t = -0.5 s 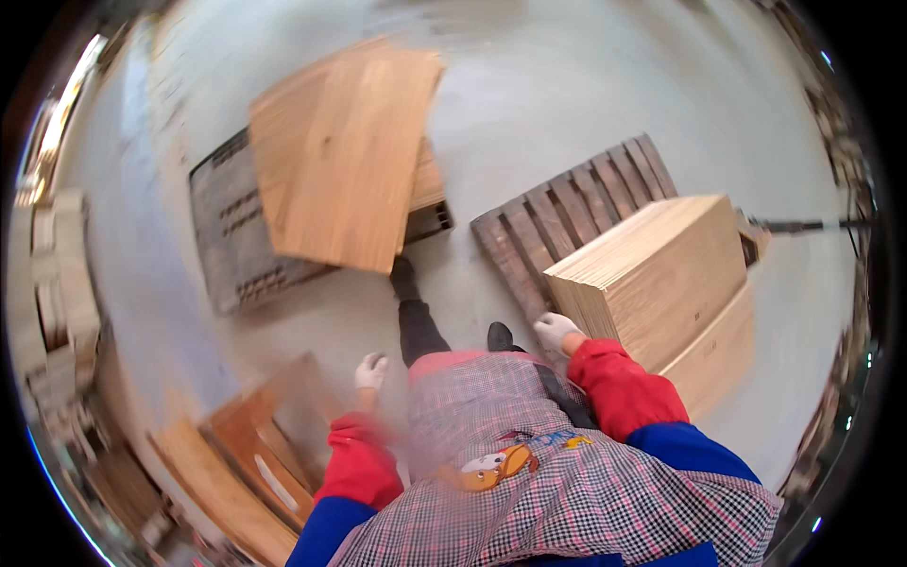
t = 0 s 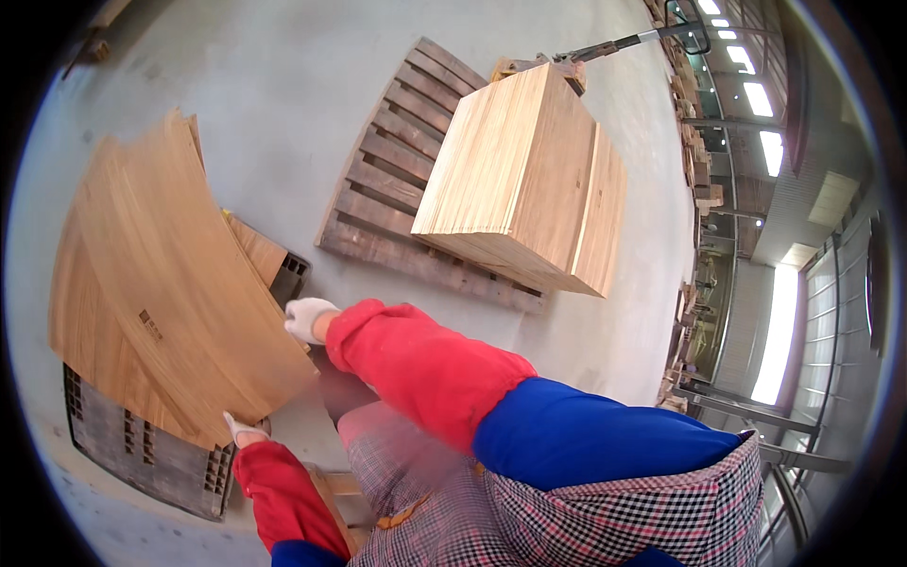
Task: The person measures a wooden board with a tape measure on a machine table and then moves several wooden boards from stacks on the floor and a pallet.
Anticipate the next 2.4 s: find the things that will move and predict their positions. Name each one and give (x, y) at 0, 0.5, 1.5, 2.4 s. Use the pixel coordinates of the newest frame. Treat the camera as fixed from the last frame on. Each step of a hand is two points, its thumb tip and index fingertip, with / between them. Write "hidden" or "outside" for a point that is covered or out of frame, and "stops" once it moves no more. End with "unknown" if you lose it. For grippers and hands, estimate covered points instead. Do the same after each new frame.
wooden board with logo stamp: (191, 291) (184, 283) (189, 340) (253, 383)
left hand: (224, 412)/(237, 411) (245, 401)/(259, 393) (263, 458)/(265, 464) (284, 486)/(283, 484)
right hand: (292, 324)/(295, 319) (331, 309)/(338, 304) (203, 228)/(209, 220) (330, 231)/(341, 237)

